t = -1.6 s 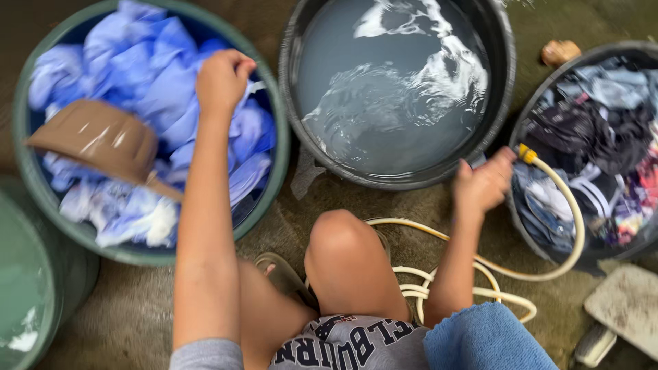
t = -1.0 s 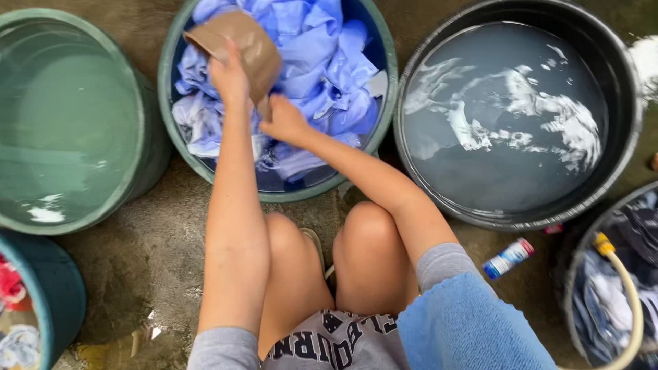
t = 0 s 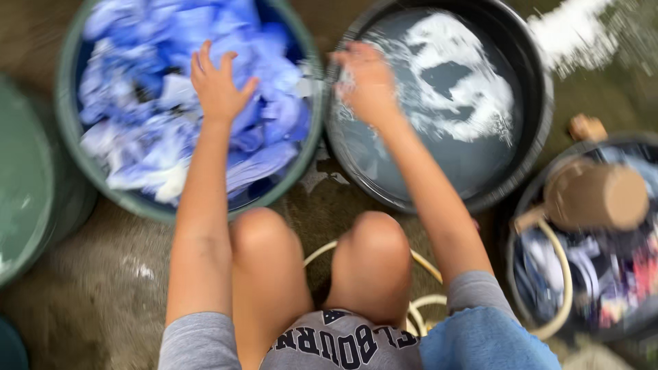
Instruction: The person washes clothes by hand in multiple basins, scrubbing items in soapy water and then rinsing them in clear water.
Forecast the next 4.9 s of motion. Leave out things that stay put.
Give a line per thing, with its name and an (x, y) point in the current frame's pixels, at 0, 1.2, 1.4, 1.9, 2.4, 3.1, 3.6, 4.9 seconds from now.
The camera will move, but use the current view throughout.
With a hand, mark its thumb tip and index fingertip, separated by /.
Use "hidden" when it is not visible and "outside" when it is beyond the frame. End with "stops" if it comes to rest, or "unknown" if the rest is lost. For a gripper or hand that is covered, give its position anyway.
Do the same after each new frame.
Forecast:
periwinkle blue garment: hidden (215, 93) (214, 79) (139, 84) (224, 99) (207, 122) (148, 105) (184, 88)
left hand: (257, 83)/(235, 56) (235, 106)/(229, 97) (223, 103)/(219, 89) (216, 83)/(136, 23) (230, 104)/(206, 80) (221, 106)/(222, 96) (182, 10)/(170, 10) (199, 78)/(177, 60)
right hand: (345, 93)/(345, 61) (255, 96)/(230, 69) (258, 101)/(233, 65) outside (286, 61)/(297, 28) (259, 96)/(233, 57) (198, 55)/(180, 13) (260, 48)/(226, 47)

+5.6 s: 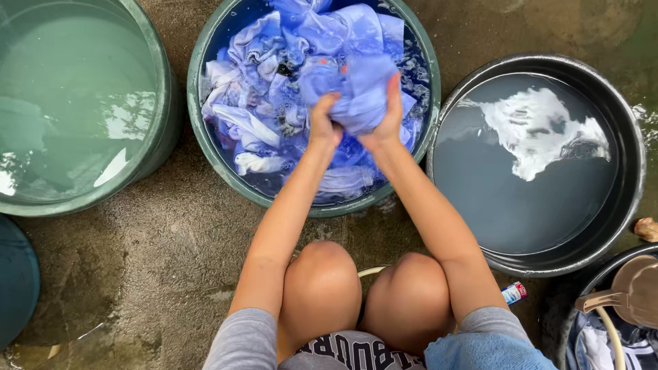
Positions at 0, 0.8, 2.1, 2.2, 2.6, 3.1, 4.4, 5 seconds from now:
periwinkle blue garment: (352, 90) (412, 136) (553, 170) stops
periwinkle blue garment: hidden hidden (352, 89) (359, 73) (380, 77) (373, 116) (358, 123) (365, 119)
left hand: (339, 93)/(335, 74) (389, 162)/(411, 157) (343, 120)/(329, 73) (348, 116)/(339, 78) (355, 116)/(341, 93) (337, 146)/(327, 118) (362, 123)/(352, 106) (326, 125)/(334, 105)
right hand: (397, 80)/(362, 71) (390, 102)/(393, 106) (364, 85)/(344, 67) (372, 64)/(353, 39) (417, 88)/(429, 41) (349, 142)/(338, 99) (357, 124)/(372, 115) (354, 132)/(354, 119)

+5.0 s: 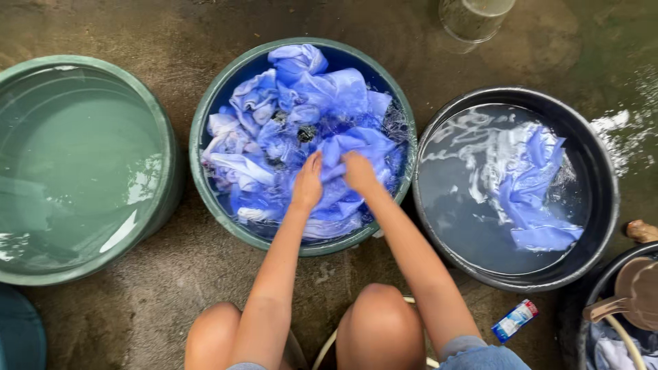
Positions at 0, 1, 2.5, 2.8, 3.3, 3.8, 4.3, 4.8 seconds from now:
periwinkle blue garment: (352, 159) (347, 112) (319, 164) (325, 147) (324, 155) (402, 154) (490, 176) (458, 183)
left hand: (317, 169)/(322, 151) (333, 144)/(318, 116) (283, 170)/(323, 151) (332, 167)/(327, 130) (357, 212)/(362, 208) (379, 212)/(385, 212) (384, 163)/(385, 148) (311, 201)/(306, 186)
right hand: (344, 172)/(342, 160) (355, 109)/(368, 101) (328, 179)/(340, 168) (365, 132)/(349, 127) (331, 176)/(336, 171) (388, 163)/(391, 152) (472, 186)/(509, 171) (340, 191)/(341, 177)

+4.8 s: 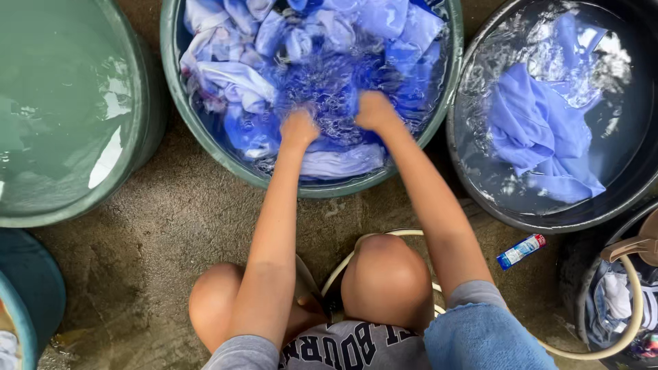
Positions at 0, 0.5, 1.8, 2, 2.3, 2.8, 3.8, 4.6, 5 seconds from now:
small periwinkle blue garment: (337, 103) (389, 47) (393, 59) (383, 68) (357, 112) (366, 122) (573, 102) stops
periwinkle blue garment: (386, 26) (386, 26) (386, 26) (386, 26) (386, 26) (386, 26) (374, 19) (323, 23) (402, 62)
left hand: (317, 127)/(311, 109) (344, 84)/(339, 79) (385, 69)/(379, 35) (370, 87)/(357, 60) (331, 84)/(363, 82) (380, 137)/(380, 126) (362, 54)/(361, 37) (354, 92)/(334, 43) (311, 74)/(318, 35)
right hand: (352, 119)/(354, 100) (437, 8)/outside (425, 48)/(389, 39) (422, 45)/(388, 37) (343, 119)/(352, 110) (337, 81)/(326, 81) (448, 57)/(441, 23) (335, 18)/outside (516, 25)/outside

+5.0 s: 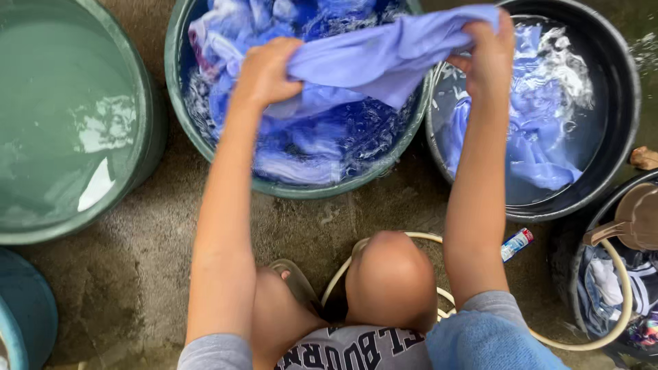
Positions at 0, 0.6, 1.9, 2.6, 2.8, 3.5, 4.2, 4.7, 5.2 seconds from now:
periwinkle blue garment: (375, 60) (337, 117) (369, 58) (353, 79) (343, 99) (569, 95) (548, 107) stops
pale lavender garment: hidden hidden hidden hidden hidden hidden (349, 81) (379, 60) (336, 103)
left hand: (298, 84)/(303, 50) (315, 140)/(312, 98) (347, 105)/(316, 49) (351, 110)/(345, 77) (348, 132)/(336, 110) (369, 89)/(379, 62) (318, 106)/(314, 82) (287, 44)/(289, 50) (319, 130)/(320, 122)
right hand: (469, 29)/(480, 8) (351, 126)/(353, 110) (377, 50)/(403, 23) (366, 51)/(343, 48) (335, 74)/(325, 83) (475, 85)/(500, 53) (352, 75)/(360, 62) (443, 40)/(449, 22) (365, 117)/(368, 116)

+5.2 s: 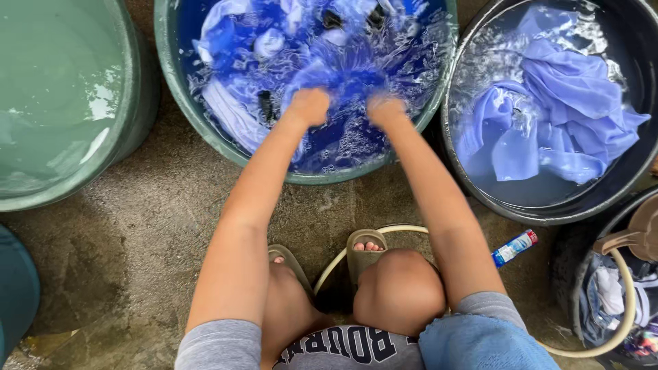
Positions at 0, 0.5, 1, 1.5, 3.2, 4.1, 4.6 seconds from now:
pale lavender garment: (344, 80) (343, 91) (349, 65) (388, 39) (551, 49) (554, 112) (554, 112)
pale blue-white garment: hidden hidden hidden hidden hidden (307, 85) (349, 56)
left hand: (324, 109)/(325, 100) (354, 60)/(342, 34) (346, 106)/(335, 57) (390, 38)/(374, 2) (394, 55)/(407, 45) (289, 97)/(283, 77) (344, 90)/(326, 23)
right hand: (374, 99)/(378, 97) (355, 76)/(366, 49) (361, 33)/(362, 34) (397, 56)/(374, 38) (564, 54)/(567, 45) (330, 94)/(331, 83) (375, 52)/(391, 36)

